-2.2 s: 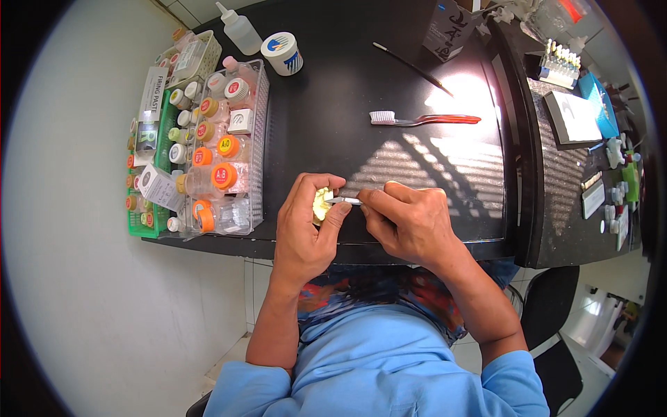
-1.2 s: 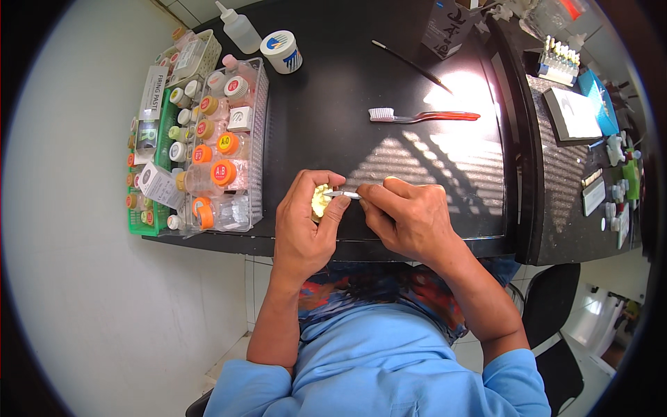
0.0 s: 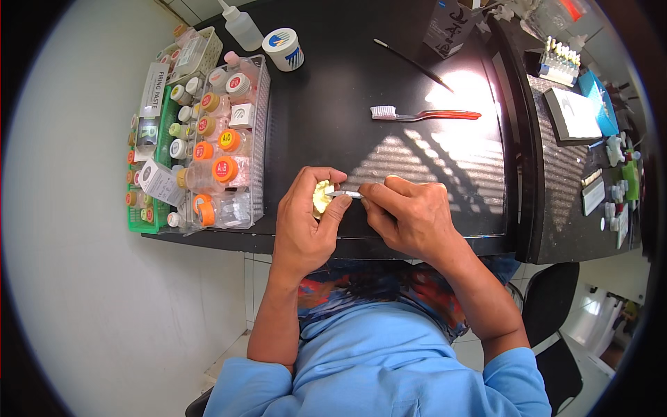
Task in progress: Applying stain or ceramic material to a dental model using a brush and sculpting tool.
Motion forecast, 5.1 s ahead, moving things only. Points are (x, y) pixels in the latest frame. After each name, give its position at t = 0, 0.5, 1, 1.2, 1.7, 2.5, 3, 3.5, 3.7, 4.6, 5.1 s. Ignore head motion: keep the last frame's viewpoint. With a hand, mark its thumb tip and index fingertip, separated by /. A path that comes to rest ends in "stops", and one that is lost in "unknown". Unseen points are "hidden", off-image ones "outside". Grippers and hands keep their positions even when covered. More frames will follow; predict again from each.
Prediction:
yellow dental model: (322, 198) (324, 198) (322, 198) (318, 193) (324, 185) (335, 170) (326, 202) (335, 197) (333, 188) (348, 192) (349, 194)
metal sculpting knife: (351, 194) (352, 193) (351, 190) (349, 184) (398, 174) (435, 186) (433, 185) (424, 191) (382, 193) (375, 198) (375, 198)
left hand: (347, 198)/(338, 180) (346, 196)/(339, 181) (345, 192)/(338, 180) (345, 186)/(337, 176) (336, 148)/(335, 145) (300, 129)/(352, 138) (273, 169)/(347, 162) (361, 216)/(349, 171) (362, 209)/(343, 158) (367, 201)/(358, 172) (367, 200)/(361, 173)
right hand: (367, 204)/(368, 196) (369, 203)/(368, 196) (371, 201)/(367, 191) (368, 194)/(369, 188) (410, 186)/(411, 174) (442, 198)/(444, 184) (442, 195)/(443, 184) (425, 203)/(431, 193) (392, 202)/(397, 194) (384, 207)/(390, 207) (384, 206)/(391, 209)

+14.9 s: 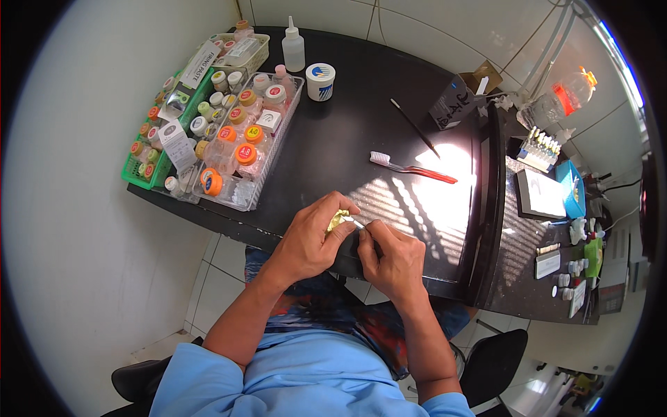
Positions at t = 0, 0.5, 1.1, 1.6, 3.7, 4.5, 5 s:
yellow dental model: (338, 220) (337, 217) (336, 218) (334, 219) (323, 208) stops
metal sculpting knife: (357, 223) (356, 227) (357, 225) (356, 225) (341, 219) stops
left hand: (352, 224)/(350, 209) (351, 226)/(350, 205) (351, 226)/(351, 206) (351, 225)/(350, 208) (329, 217)/(332, 189) stops
right hand: (362, 234)/(370, 240) (362, 235)/(369, 241) (363, 235)/(369, 241) (362, 234)/(369, 240) (343, 224)/(358, 233) stops

